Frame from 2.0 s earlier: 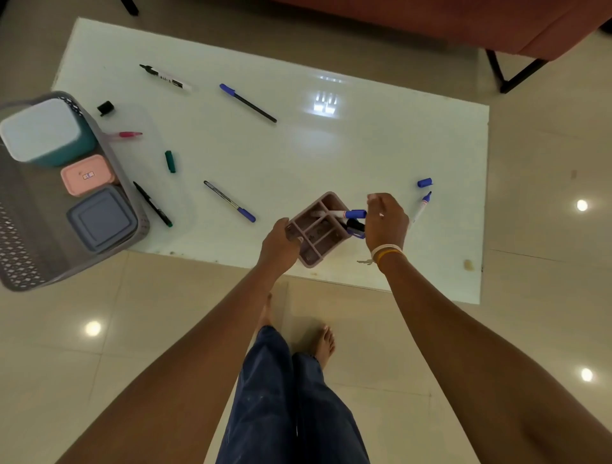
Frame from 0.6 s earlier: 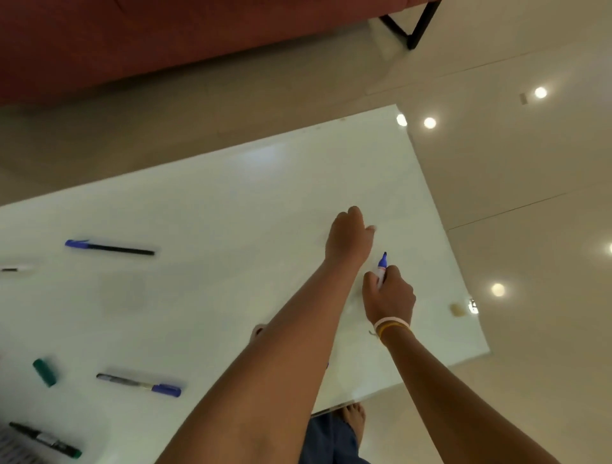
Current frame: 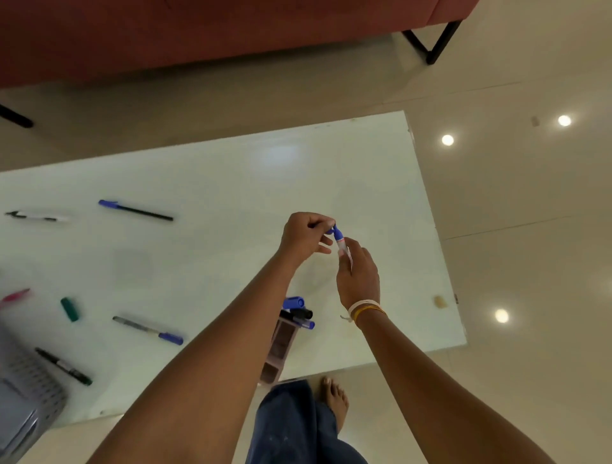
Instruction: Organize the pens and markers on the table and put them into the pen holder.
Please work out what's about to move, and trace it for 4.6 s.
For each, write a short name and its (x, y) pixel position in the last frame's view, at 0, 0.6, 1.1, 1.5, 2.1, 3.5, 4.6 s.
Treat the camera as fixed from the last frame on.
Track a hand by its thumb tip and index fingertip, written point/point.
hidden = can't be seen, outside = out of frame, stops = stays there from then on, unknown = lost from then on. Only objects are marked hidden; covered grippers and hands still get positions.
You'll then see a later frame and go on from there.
pink pen holder: (278, 349) (278, 349) (278, 349) (278, 349) (250, 344) (172, 258) (172, 258)
white marker with blue tip: (343, 249) (308, 278) (290, 320) (277, 353) (252, 354) (231, 265) (231, 265)
blue marker cap: (330, 230) (290, 289) (276, 332) (264, 367) (242, 372) (212, 275) (212, 275)
green pen cap: (70, 309) (70, 309) (70, 309) (70, 309) (70, 309) (70, 309) (48, 310)
left hand: (326, 225)/(330, 225) (285, 278)/(284, 260) (188, 368)/(224, 364) (201, 386)/(222, 380) (231, 363)/(229, 351) (51, 325)/(59, 320) (59, 315)/(51, 316)
right hand: (344, 250)/(341, 239) (280, 303)/(312, 294) (230, 377)/(248, 382) (270, 339)/(257, 378) (245, 344)/(231, 367) (71, 261)/(61, 254) (83, 263)/(80, 265)

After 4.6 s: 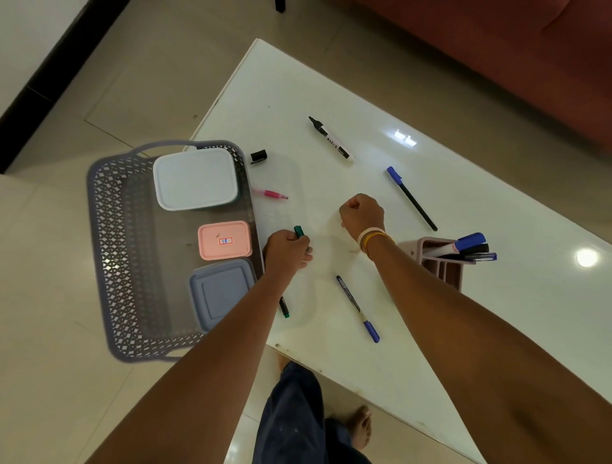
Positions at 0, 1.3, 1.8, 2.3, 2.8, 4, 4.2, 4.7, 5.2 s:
green pen cap: (298, 232) (281, 229) (308, 232) (347, 252) (498, 296) (427, 305) stops
black pen with green end: (282, 303) (315, 264) (338, 267) (363, 279) (473, 314) (427, 312) stops
clear pen with blue cap: (358, 309) (358, 309) (358, 309) (358, 309) (358, 309) (342, 306) (357, 297) (481, 336) (439, 277)
left hand: (305, 244)/(305, 242) (286, 236)/(279, 221) (316, 242)/(312, 225) (350, 259)/(348, 243) (393, 280)/(386, 264) (303, 284)/(307, 282) (310, 287)/(315, 285) (364, 313)/(365, 307) (348, 307)/(350, 301)
right hand: (350, 214)/(345, 213) (327, 283)/(327, 279) (349, 284)/(348, 279) (367, 280)/(357, 271) (460, 315)/(451, 314) (354, 326)/(360, 323) (361, 320)/(365, 321) (521, 346)/(516, 354) (446, 283)/(441, 276)

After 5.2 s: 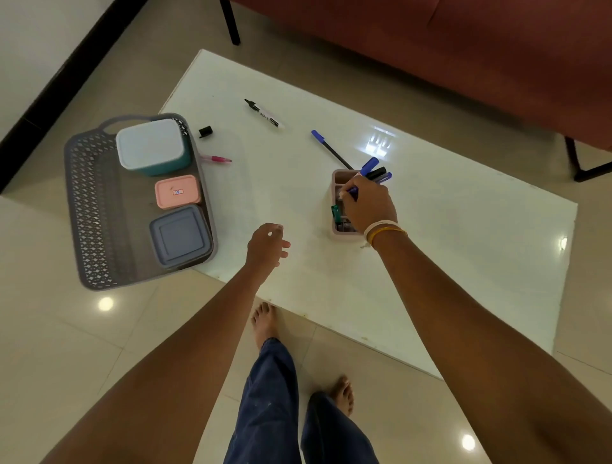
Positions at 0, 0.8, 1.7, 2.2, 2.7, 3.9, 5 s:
clear pen with blue cap: (348, 195) (335, 182) stops
black pen with blue cap: (333, 151) (323, 141) (360, 152) (343, 172) hidden (340, 181) (340, 181)
white marker with black tip: (264, 114) (264, 114) (264, 114) (264, 114) (264, 114) (263, 143) (286, 205)
black marker cap: (206, 131) (206, 131) (206, 131) (206, 131) (206, 131) (250, 159) (266, 189)
left hand: (276, 226)/(282, 227) (258, 222)/(263, 182) (282, 284)/(278, 221) (280, 276)/(277, 223) (263, 206)/(250, 177) (265, 246)/(253, 182) (264, 182)/(270, 188)
right hand: (347, 193)/(346, 191) (320, 146)/(331, 138) (361, 138)/(361, 131) (333, 161)/(332, 159) (267, 125)/(273, 115) (245, 163)/(249, 159) (292, 207)/(286, 207)

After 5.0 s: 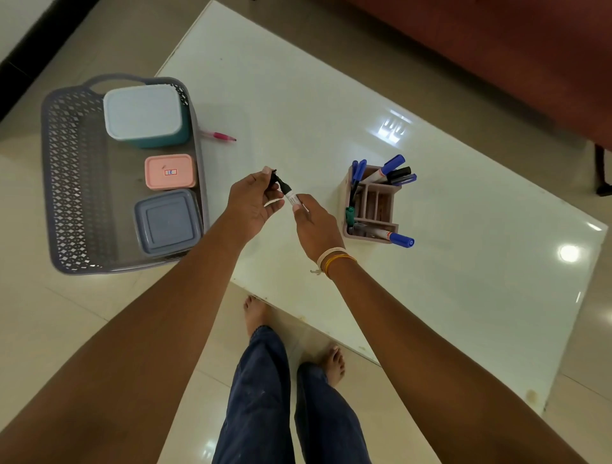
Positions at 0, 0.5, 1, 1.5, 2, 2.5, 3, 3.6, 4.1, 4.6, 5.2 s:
gray storage basket: (124, 175) (124, 175) (124, 175) (124, 175) (124, 175) (124, 175) (136, 167) (124, 169) (154, 172) (169, 179) (169, 179)
white marker with black tip: (294, 199) (296, 208) (347, 233) (378, 217) (348, 228) stops
black marker cap: (273, 179) (287, 194) (354, 219) (400, 205) (344, 228) stops
pink pen: (218, 136) (218, 136) (218, 136) (218, 136) (218, 136) (218, 136) (218, 136) (221, 140) (280, 129) (380, 175) (139, 154)
left hand: (270, 170)/(277, 179) (279, 170)/(305, 178) (302, 196)/(325, 212) (317, 229)/(329, 239) (263, 217)/(278, 216) (217, 198)/(205, 162) (218, 198)/(214, 163) (206, 195)/(195, 158) (242, 206)/(235, 169) (336, 229)/(325, 204) (329, 234)/(332, 218)
right hand: (300, 203)/(293, 201) (299, 212)/(297, 221) (360, 200)/(352, 234) (400, 188)/(397, 207) (365, 179)/(352, 191) (225, 154)/(224, 135) (248, 152)/(248, 149) (223, 139)/(230, 137) (281, 143)/(282, 144) (398, 167)/(397, 173) (414, 186)/(406, 191)

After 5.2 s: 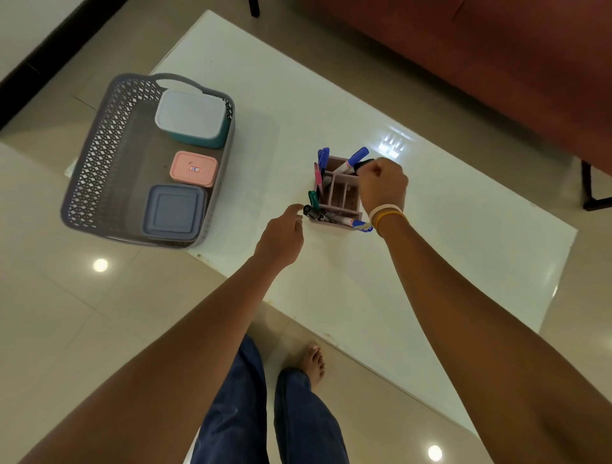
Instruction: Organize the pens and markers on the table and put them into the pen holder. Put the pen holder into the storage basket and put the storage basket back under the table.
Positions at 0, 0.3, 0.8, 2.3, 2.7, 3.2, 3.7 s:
pink pen holder: (338, 193) (339, 194) (336, 193) (140, 158) (153, 158) (160, 174) (160, 174)
gray storage basket: (150, 161) (150, 161) (150, 161) (150, 161) (150, 161) (153, 161) (163, 196)
left hand: (294, 217)/(300, 204) (302, 213)/(309, 208) (311, 227)/(312, 225) (82, 176)/(81, 167) (80, 175)/(81, 178) (92, 232)/(93, 210) (96, 263)/(107, 249)
right hand: (373, 174)/(365, 178) (359, 223)/(359, 222) (347, 216)/(347, 217) (119, 170)/(119, 168) (132, 171)/(130, 173) (207, 214)/(224, 207) (208, 271)/(212, 267)

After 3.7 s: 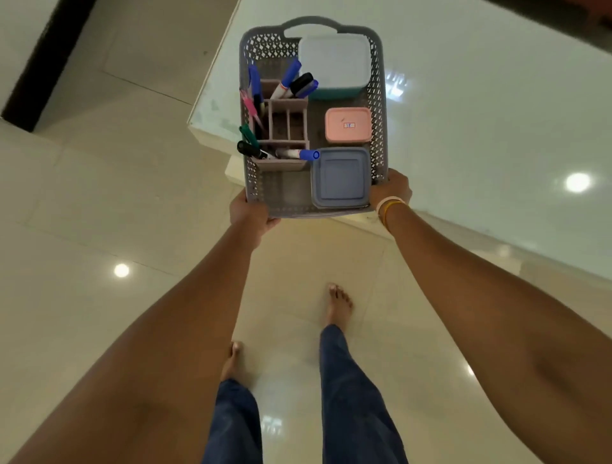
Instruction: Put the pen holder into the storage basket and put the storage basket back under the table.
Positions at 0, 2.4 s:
gray storage basket: (314, 120) (324, 169)
left hand: (264, 202)/(264, 189) (289, 192)/(284, 176)
right hand: (378, 185)/(374, 184) (350, 200)/(350, 199)

